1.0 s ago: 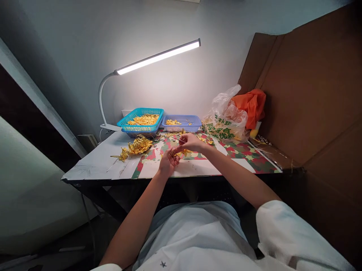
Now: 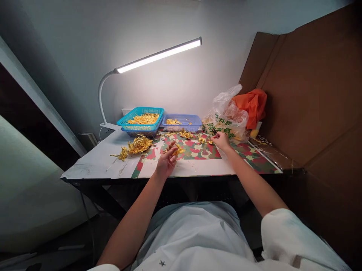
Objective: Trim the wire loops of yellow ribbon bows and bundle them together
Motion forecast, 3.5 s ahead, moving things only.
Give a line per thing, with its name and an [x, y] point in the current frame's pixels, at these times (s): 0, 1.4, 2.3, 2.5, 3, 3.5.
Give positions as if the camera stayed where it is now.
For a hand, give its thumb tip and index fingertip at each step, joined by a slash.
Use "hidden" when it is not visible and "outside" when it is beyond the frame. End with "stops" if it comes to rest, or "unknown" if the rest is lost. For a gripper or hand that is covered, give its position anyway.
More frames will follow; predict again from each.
small black thread snips: [214, 133] [199, 151] [190, 153] [190, 152] [191, 154] [194, 152]
left hand: [174, 148]/[175, 141] [188, 153]/[185, 153] stops
right hand: [209, 134]/[211, 136] [192, 153]/[197, 156] [188, 155]/[194, 160] [188, 154]/[193, 161] [188, 153]/[191, 162] [190, 151]/[192, 159]

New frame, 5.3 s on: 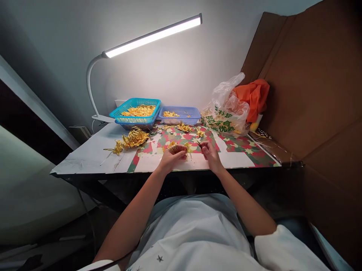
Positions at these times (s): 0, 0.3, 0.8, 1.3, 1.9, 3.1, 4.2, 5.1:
small black thread snips: hidden [196, 152] [194, 152] [193, 152] [194, 151] [196, 139] [194, 138] [203, 123]
left hand: [188, 151]/[185, 149] [190, 153]/[187, 150] [192, 155]/[189, 150] [192, 155]/[188, 151] [192, 155]/[188, 150] [185, 146]/[185, 149] [180, 142]/[182, 142] [172, 140]/[176, 140]

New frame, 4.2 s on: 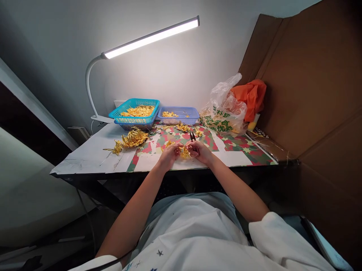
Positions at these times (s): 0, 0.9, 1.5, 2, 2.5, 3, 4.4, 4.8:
bundle of yellow bows with gold wires: [180, 151] [175, 149] [168, 146] [170, 147] [175, 146] [176, 147] [179, 149] [179, 149]
small black thread snips: [193, 138] [202, 123] [212, 123] [199, 126] [190, 141] [195, 135] [194, 149] [194, 150]
clump of yellow ribbon scraps: [199, 134] [198, 133] [210, 123] hidden hidden hidden hidden hidden
left hand: [179, 142]/[182, 142] [171, 139]/[175, 140] [169, 140]/[168, 135] [176, 141]/[174, 137] [184, 144]/[183, 147] [179, 143]/[180, 141] [190, 152]/[185, 148] [190, 152]/[185, 148]
right hand: [189, 144]/[188, 148] [197, 129]/[200, 129] [207, 127]/[207, 128] [193, 130]/[197, 132] [185, 148]/[188, 149] [190, 141]/[190, 141] [191, 152]/[194, 152] [194, 152]/[197, 151]

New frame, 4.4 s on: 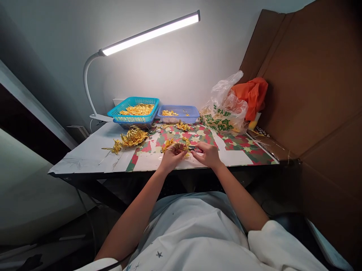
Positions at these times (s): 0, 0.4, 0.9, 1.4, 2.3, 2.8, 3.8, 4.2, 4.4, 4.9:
right hand: [191, 151]/[194, 151] [194, 151]/[197, 151] [192, 151]/[196, 151] [192, 151]/[196, 153] [194, 149]/[199, 153] [198, 143]/[199, 152] [195, 145]/[196, 157] [196, 145]/[197, 157] [196, 145]/[197, 157] [194, 148]/[198, 156]

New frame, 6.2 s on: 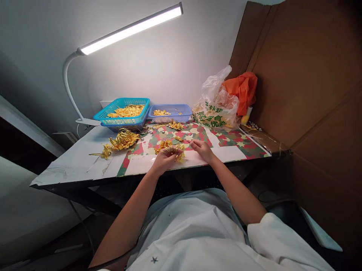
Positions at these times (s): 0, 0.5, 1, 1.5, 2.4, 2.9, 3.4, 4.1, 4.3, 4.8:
bundle of yellow bows with gold wires: [173, 151] [171, 150] [170, 151] [167, 150] [159, 147] [161, 148] [159, 147] [163, 148] stops
small black thread snips: [193, 143] [199, 136] [199, 137] [193, 152] [182, 134] [186, 132] [190, 130] stops
single yellow ribbon bow: hidden hidden [184, 158] [183, 159] [178, 139] [178, 142] [176, 136] [175, 139] [175, 139] [174, 141]
left hand: [182, 154]/[181, 153] [181, 151]/[181, 148] [176, 145]/[178, 148] [169, 142]/[171, 142] [155, 140]/[157, 139] [158, 139]/[161, 139] [158, 138]/[160, 142] [165, 141]/[166, 140] [166, 140]/[167, 139] [175, 144]/[172, 142]
right hand: [188, 144]/[195, 150] [185, 145]/[196, 144] [185, 145]/[195, 145] [186, 160]/[196, 155] [178, 140]/[183, 137] [179, 139]/[186, 137] [176, 138]/[189, 137] [176, 140]/[189, 139] stops

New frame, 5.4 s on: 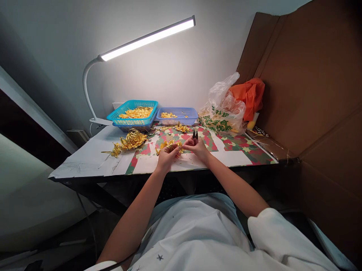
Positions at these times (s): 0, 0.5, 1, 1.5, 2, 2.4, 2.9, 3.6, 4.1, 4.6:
bundle of yellow bows with gold wires: [173, 148] [173, 148] [173, 150] [167, 147] [165, 145] [168, 147] [171, 148] [174, 149] stops
small black thread snips: [195, 136] [195, 136] [194, 138] [195, 130] [196, 123] [200, 119] [190, 136] [198, 142] [191, 147] [191, 148]
left hand: [176, 144]/[178, 144] [176, 143]/[177, 146] [177, 141]/[177, 146] [163, 140]/[166, 139] [165, 142]/[164, 141] [170, 143]/[168, 140] [181, 144]/[180, 140] [185, 148]/[183, 146] stops
right hand: [180, 147]/[193, 144] [181, 147]/[193, 145] [182, 145]/[193, 145] [190, 131]/[191, 131] [189, 125]/[191, 125] [193, 119]/[195, 119] [184, 138]/[191, 144] [196, 143]/[193, 144] [188, 151]/[190, 149] [189, 151]/[190, 148]

